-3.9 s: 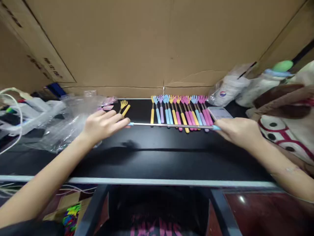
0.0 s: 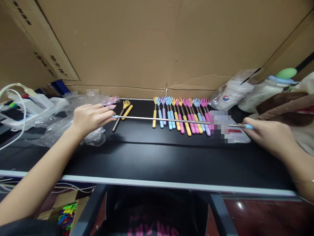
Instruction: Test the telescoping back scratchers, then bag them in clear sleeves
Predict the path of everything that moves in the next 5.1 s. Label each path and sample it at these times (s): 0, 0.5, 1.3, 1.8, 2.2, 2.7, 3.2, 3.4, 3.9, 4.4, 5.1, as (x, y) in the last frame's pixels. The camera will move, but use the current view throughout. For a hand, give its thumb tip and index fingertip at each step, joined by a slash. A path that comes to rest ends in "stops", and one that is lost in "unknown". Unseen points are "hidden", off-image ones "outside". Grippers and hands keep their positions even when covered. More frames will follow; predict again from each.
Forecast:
blue telescoping back scratcher: (181, 121) (182, 117) (184, 115) (184, 115) (183, 115) (189, 119) (177, 116) (177, 116) (178, 113) (173, 111) (178, 114)
left hand: (117, 117)/(110, 115) (105, 110)/(100, 111) (98, 107)/(96, 106) (95, 106)/(95, 107) (99, 106)/(98, 107) (101, 107)/(102, 108) (91, 103)/(94, 99) (86, 99)/(90, 98) (76, 98)/(79, 96) (77, 99)/(80, 97) (84, 101)/(88, 101)

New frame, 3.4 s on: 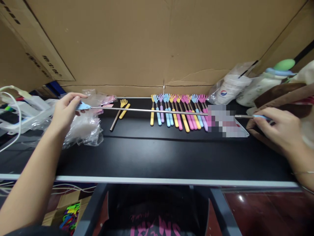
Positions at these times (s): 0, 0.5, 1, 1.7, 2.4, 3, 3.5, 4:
blue telescoping back scratcher: (174, 112) (175, 109) (171, 108) (176, 111) (181, 122) (177, 118) (178, 110) (178, 105)
left hand: (82, 99)/(86, 98) (71, 98)/(74, 96) (72, 99)/(75, 97) (79, 101)/(83, 100) (127, 126)/(128, 116) (122, 119)/(120, 113) (117, 106)/(115, 106) (121, 99)/(117, 100)
right hand: (251, 117)/(254, 120) (265, 107)/(260, 115) (255, 107)/(251, 113) (266, 105)/(256, 110) (222, 118)/(225, 123) (224, 119)/(227, 115) (242, 101)/(240, 104) unknown

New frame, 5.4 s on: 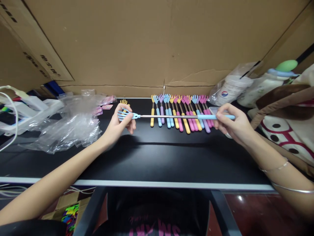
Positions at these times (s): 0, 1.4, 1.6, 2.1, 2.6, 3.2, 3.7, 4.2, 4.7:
blue telescoping back scratcher: (176, 117) (172, 130) (174, 139) (175, 134) (175, 134) (174, 139) (175, 118) (176, 114) (175, 126)
left hand: (134, 114)/(129, 112) (144, 131)/(145, 129) (155, 140)/(154, 138) (154, 134)/(154, 132) (157, 138)/(157, 133) (158, 138)/(153, 136) (106, 120)/(104, 118) (90, 113)/(92, 113) (142, 124)/(134, 124)
right hand: (214, 114)/(218, 116) (196, 134)/(193, 131) (190, 140)/(186, 136) (192, 136)/(189, 131) (190, 134)/(189, 131) (180, 140)/(182, 137) (237, 119)/(238, 115) (253, 119)/(255, 112) (201, 126)/(200, 126)

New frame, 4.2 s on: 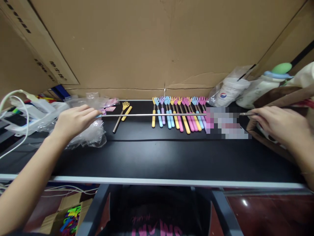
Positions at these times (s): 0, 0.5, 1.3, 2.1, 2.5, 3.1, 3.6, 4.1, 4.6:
blue telescoping back scratcher: (177, 115) (175, 127) (165, 130) (143, 131) (142, 129) (144, 113) (148, 103) stops
metal scratcher shaft with yellow claw: (120, 117) (120, 117) (120, 117) (120, 117) (120, 117) (120, 117) (118, 116) (122, 117) (149, 113)
yellow scratcher handle grip: (127, 113) (127, 113) (127, 113) (127, 113) (127, 113) (127, 113) (125, 113) (129, 112) (155, 105)
left hand: (96, 114)/(97, 115) (144, 125)/(137, 125) (152, 125)/(154, 123) (145, 119)/(147, 118) (142, 118)/(147, 114) (126, 110)/(127, 108) (129, 114)/(121, 111) (126, 116)/(124, 110) (151, 110)/(151, 107)
right hand: (251, 119)/(254, 113) (200, 126)/(200, 126) (179, 135)/(174, 128) (147, 155)/(148, 146) (145, 154)/(144, 144) (144, 127)/(145, 122) (146, 135)/(148, 131) (170, 145)/(165, 140) (177, 129)/(173, 121)

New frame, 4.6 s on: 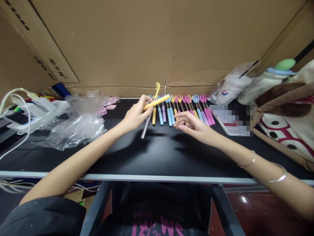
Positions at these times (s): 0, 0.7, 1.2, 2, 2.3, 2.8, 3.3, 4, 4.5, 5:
metal scratcher shaft with yellow claw: (151, 110) (171, 119) (165, 122) (157, 114) (153, 121) (148, 118) stops
yellow scratcher handle grip: (157, 102) (174, 113) (174, 119) (194, 111) (191, 116) (188, 117) (187, 119) stops
left hand: (152, 108)/(152, 104) (168, 116)/(166, 114) (172, 122)/(166, 117) (164, 114)/(158, 116) (166, 122)/(164, 119) (162, 119)/(160, 116) (161, 120)/(160, 116) (162, 121)/(163, 117) stops
right hand: (178, 126)/(174, 119) (172, 120)/(168, 117) (171, 121)/(167, 117) (184, 112)/(183, 113) (178, 118)/(180, 119) (183, 119)/(181, 117) (182, 121)/(179, 120) (182, 122)/(179, 119) (180, 123)/(176, 120) (182, 120)/(179, 118)

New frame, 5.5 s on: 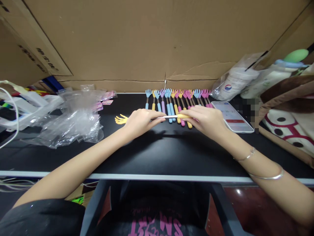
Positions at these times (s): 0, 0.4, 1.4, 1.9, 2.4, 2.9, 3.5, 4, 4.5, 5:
metal scratcher shaft with yellow claw: (148, 119) (146, 117) (150, 124) (146, 119) (145, 121) (148, 124) (152, 118) (151, 114) (153, 113) (153, 117)
yellow scratcher handle grip: (188, 116) (188, 119) (187, 120) (185, 122) (185, 125) (186, 122) (191, 118) (190, 118) (189, 125) (189, 121)
left hand: (165, 119)/(165, 117) (164, 120)/(165, 115) (167, 122)/(168, 127) (166, 122)/(166, 118) (167, 123)/(167, 120) (168, 125)/(168, 122) (159, 121)/(155, 119) (160, 116)/(158, 114) (162, 117)/(158, 115) (162, 120)/(154, 120)
right hand: (182, 117)/(180, 114) (181, 121)/(179, 120) (180, 120)/(181, 117) (177, 124)/(175, 121) (177, 128)/(176, 130) (179, 124)/(178, 121) (182, 121)/(184, 119) (182, 120)/(182, 121) (181, 121)/(183, 131) (183, 119)/(184, 124)

